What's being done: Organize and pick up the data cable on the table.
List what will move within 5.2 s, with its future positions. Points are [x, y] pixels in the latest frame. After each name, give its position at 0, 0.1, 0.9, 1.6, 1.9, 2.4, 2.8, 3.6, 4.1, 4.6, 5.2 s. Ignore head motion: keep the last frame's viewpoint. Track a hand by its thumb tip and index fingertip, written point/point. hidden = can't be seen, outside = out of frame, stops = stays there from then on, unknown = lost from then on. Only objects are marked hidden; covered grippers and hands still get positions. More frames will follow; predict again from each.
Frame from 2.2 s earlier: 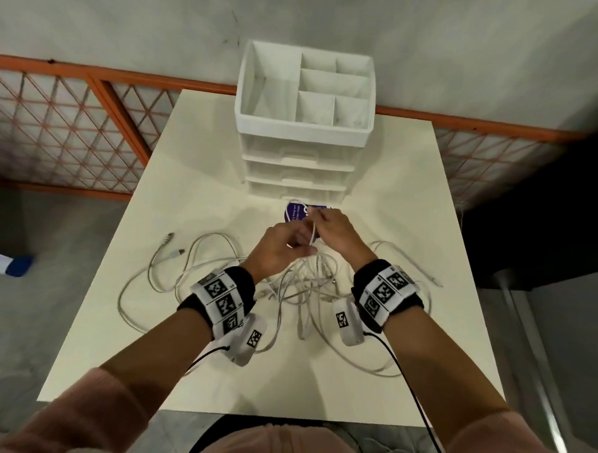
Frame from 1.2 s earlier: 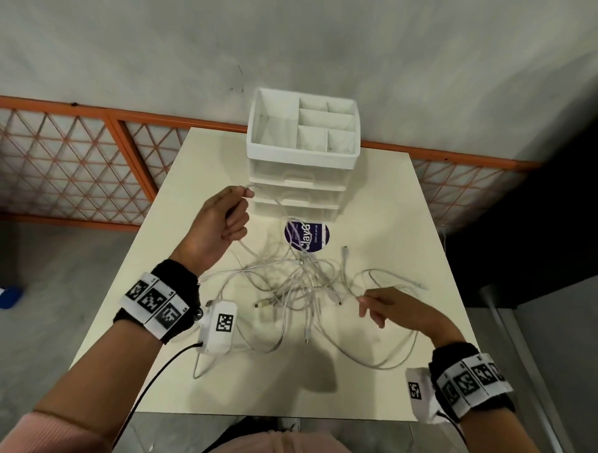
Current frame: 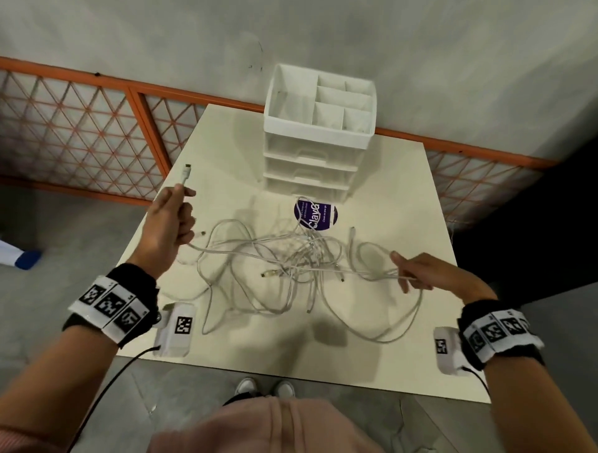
bunch of white data cables: [294, 262] [295, 267] [296, 265] [306, 263] [307, 259] [307, 259] [307, 261] [305, 260] [289, 277] [277, 281] [289, 278]
left hand: [180, 184]/[191, 195] [190, 205]/[202, 210] [271, 228]/[277, 240] [305, 205]/[319, 219] [241, 167]/[249, 188] [324, 225]/[311, 195] [322, 222]/[321, 228] [271, 254]/[262, 259] [260, 340]/[238, 342] [260, 295]/[253, 301] [266, 214]/[276, 226]
right hand: [387, 254]/[404, 290] [395, 271]/[417, 302] [357, 261]/[358, 260] [289, 280]/[294, 282] [351, 265]/[366, 282] [331, 223]/[337, 257] [347, 221]/[355, 250] [423, 204]/[408, 207] [385, 327]/[380, 331] [323, 305]/[316, 301] [284, 205]/[299, 202]

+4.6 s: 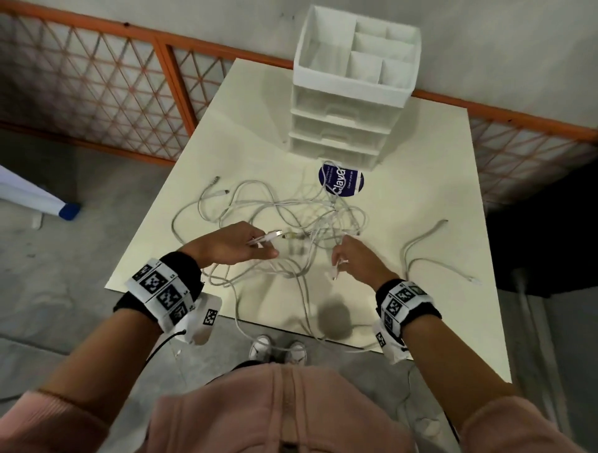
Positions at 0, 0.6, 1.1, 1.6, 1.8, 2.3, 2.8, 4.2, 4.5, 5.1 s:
bunch of white data cables: [297, 241] [309, 235] [301, 234] [303, 230] [306, 228] [302, 238] [302, 236] [322, 242] [318, 247] [295, 249]
left hand: [279, 251]/[272, 257] [290, 167]/[299, 181] [246, 127]/[262, 155] [200, 117]/[210, 147] [182, 113]/[193, 143] [315, 181]/[296, 194] [220, 130]/[220, 132] [280, 240]/[263, 248] [276, 207]/[264, 232] [270, 185]/[255, 187]
right hand: [341, 269]/[334, 266] [309, 159]/[325, 156] [304, 187]/[312, 207] [352, 194]/[361, 201] [382, 172]/[389, 182] [318, 167]/[319, 164] [369, 198]/[376, 209] [402, 235]/[389, 235] [403, 237]/[384, 236] [306, 161]/[306, 162]

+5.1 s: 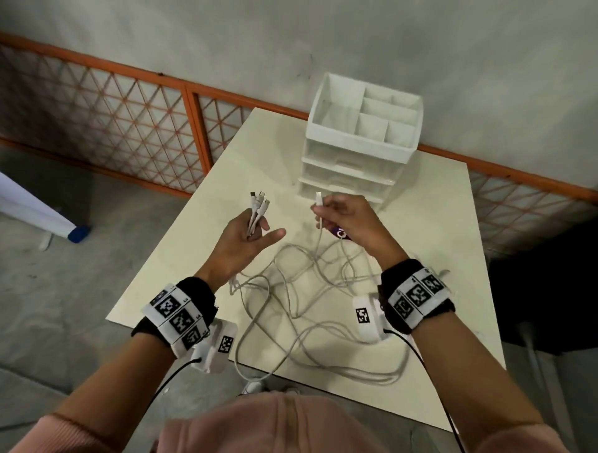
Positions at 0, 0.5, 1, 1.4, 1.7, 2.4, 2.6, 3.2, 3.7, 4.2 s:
bunch of white data cables: [299, 294] [293, 295] [296, 298] [302, 293] [299, 292] [310, 291] [308, 286] [324, 298] [286, 302] [258, 298]
left hand: [280, 230]/[265, 231] [264, 184]/[270, 211] [244, 187]/[245, 215] [282, 205]/[278, 214] [236, 181]/[232, 197] [303, 212]/[300, 221] [265, 184]/[262, 198] [266, 290]/[252, 287] [238, 244]/[225, 257] [206, 238]/[201, 254]
right hand: [315, 210]/[315, 210] [298, 209]/[280, 254] [334, 207]/[346, 217] [303, 189]/[315, 206] [351, 227]/[363, 244] [326, 203]/[321, 212] [358, 234]/[362, 247] [407, 268]/[396, 255] [331, 278]/[340, 255] [234, 266]/[236, 265]

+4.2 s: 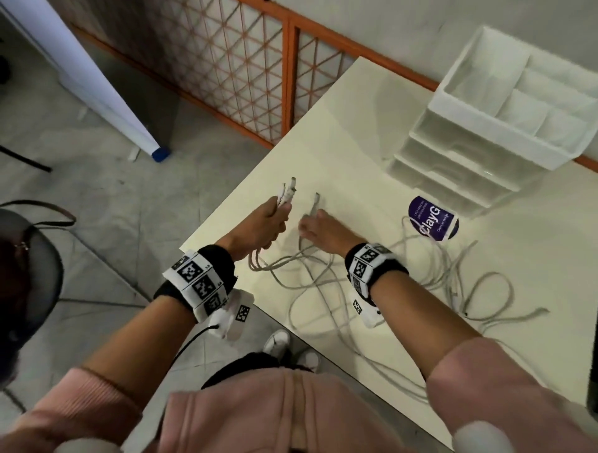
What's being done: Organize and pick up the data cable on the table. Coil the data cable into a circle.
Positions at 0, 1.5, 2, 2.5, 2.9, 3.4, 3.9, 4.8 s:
bunch of white data cables: [322, 276] [394, 301] [397, 309] [409, 303] [405, 299] [404, 292] [403, 289] [464, 209]
left hand: [289, 202]/[281, 218] [430, 212]/[422, 222] [374, 163]/[370, 174] [401, 176]/[382, 181] [428, 179]/[424, 205] [435, 185]/[431, 212] [439, 177]/[438, 207] [435, 168]/[419, 184]
right hand: [303, 234]/[304, 233] [449, 196]/[450, 205] [531, 240]/[542, 264] [565, 229]/[556, 253] [478, 193]/[466, 197] [460, 178]/[460, 165] [463, 174]/[469, 168] [458, 170]/[471, 172]

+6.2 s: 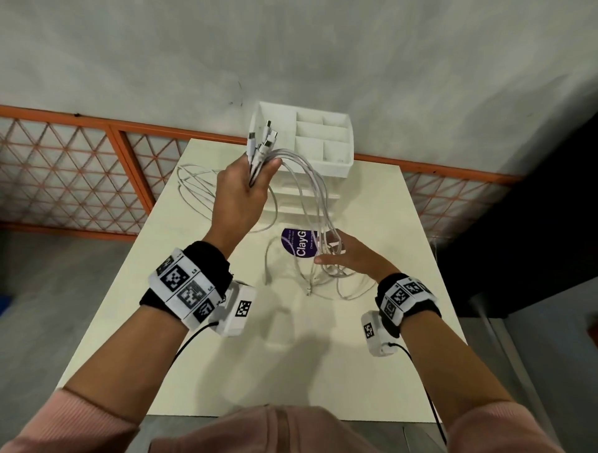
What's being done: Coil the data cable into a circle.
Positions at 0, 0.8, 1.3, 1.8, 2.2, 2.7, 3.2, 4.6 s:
bunch of white data cables: [285, 177] [272, 150] [234, 150] [176, 170] [217, 206] [297, 274] [297, 277] [303, 274]
left hand: [277, 157]/[265, 181] [259, 122]/[252, 144] [212, 130]/[200, 164] [160, 145]/[163, 167] [210, 183]/[200, 204] [304, 215]/[305, 230] [299, 212]/[305, 230] [306, 205]/[317, 213]
right hand: [310, 262]/[314, 245] [344, 281]/[358, 273] [361, 284]/[360, 277] [275, 283]/[248, 273] [289, 271]/[290, 268] [306, 208]/[306, 204] [303, 201]/[300, 184] [310, 201]/[304, 198]

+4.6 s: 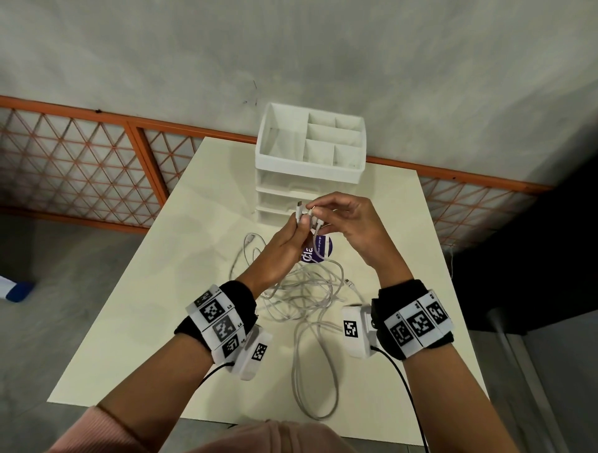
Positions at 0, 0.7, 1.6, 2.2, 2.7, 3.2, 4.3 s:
bunch of white data cables: [304, 285] [299, 283] [299, 286] [300, 287] [301, 287] [302, 289] [287, 259]
left hand: [310, 214]/[321, 222] [292, 208]/[306, 214] [292, 222]/[305, 226] [297, 242]/[319, 251] [310, 229]/[325, 249] [313, 231]/[328, 252] [215, 149]/[190, 181]
right hand: [314, 210]/[309, 206] [314, 218]/[310, 213] [316, 217]/[311, 212] [309, 217]/[305, 212] [310, 219]/[305, 215] [312, 211]/[308, 208] [312, 265]/[328, 278]

